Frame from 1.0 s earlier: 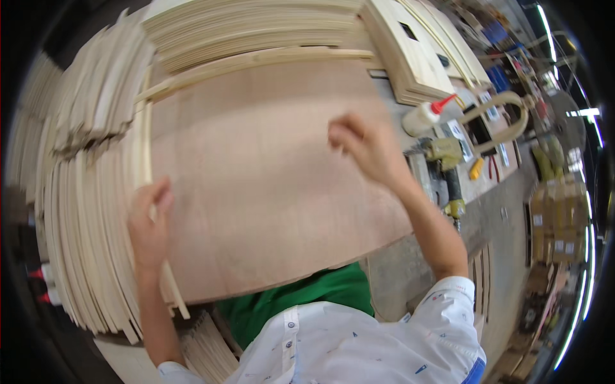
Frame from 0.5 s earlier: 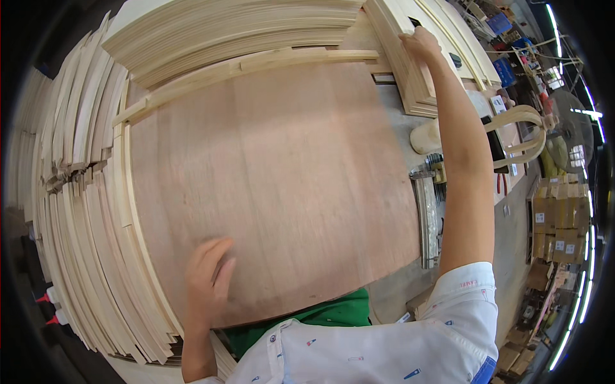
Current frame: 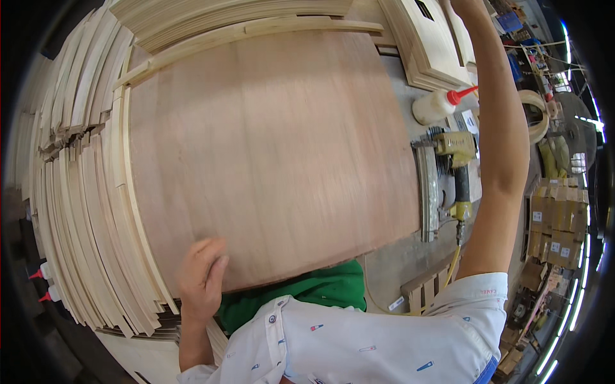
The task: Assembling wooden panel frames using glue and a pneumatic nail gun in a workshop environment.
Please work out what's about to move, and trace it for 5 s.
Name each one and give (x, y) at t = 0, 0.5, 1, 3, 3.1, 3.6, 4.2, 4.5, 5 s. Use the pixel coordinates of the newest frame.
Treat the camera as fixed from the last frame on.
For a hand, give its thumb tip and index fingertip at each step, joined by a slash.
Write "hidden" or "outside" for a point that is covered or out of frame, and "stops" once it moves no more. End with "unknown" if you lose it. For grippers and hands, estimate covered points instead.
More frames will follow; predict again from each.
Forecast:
wooden panel with rectangular slot: (425, 29) (219, 104) (210, 86) (222, 89) stops
plain light wooden panel: hidden hidden hidden outside (204, 61) (235, 150) (264, 225) (260, 220) (260, 221)
plain light wooden panel: hidden hidden hidden hidden hidden (236, 94) (247, 123) stops
left hand: (222, 259)/(219, 246) (201, 160)/(197, 138) (185, 120)/(183, 106) (85, 50)/(83, 44) (91, 139)/(81, 126) (149, 203)/(139, 189) (184, 286)/(168, 271) (185, 282)/(172, 270) (225, 289)/(206, 266)
right hand: outside (298, 113)/(277, 92) (271, 93)/(254, 73) outside (410, 57)/(416, 46) (383, 144)/(388, 130) (404, 221)/(411, 205) (402, 221)/(408, 205) (395, 221)/(401, 205)

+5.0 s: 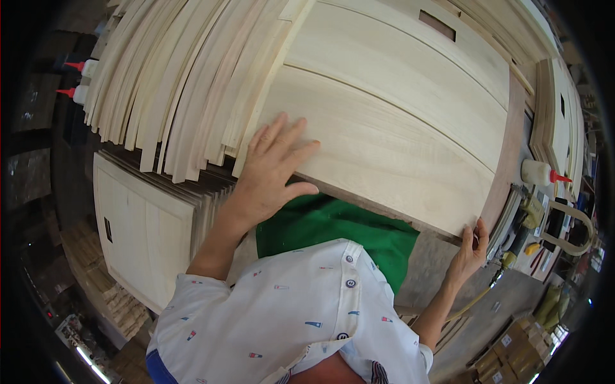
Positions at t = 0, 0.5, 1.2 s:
plain light wooden panel: (382, 149) (382, 147) (399, 153)
left hand: (311, 185)/(314, 148) (313, 179)/(318, 140) (325, 180)/(343, 144)
right hand: (469, 228)/(478, 220) (474, 215)/(481, 206) (533, 195)/(544, 199)

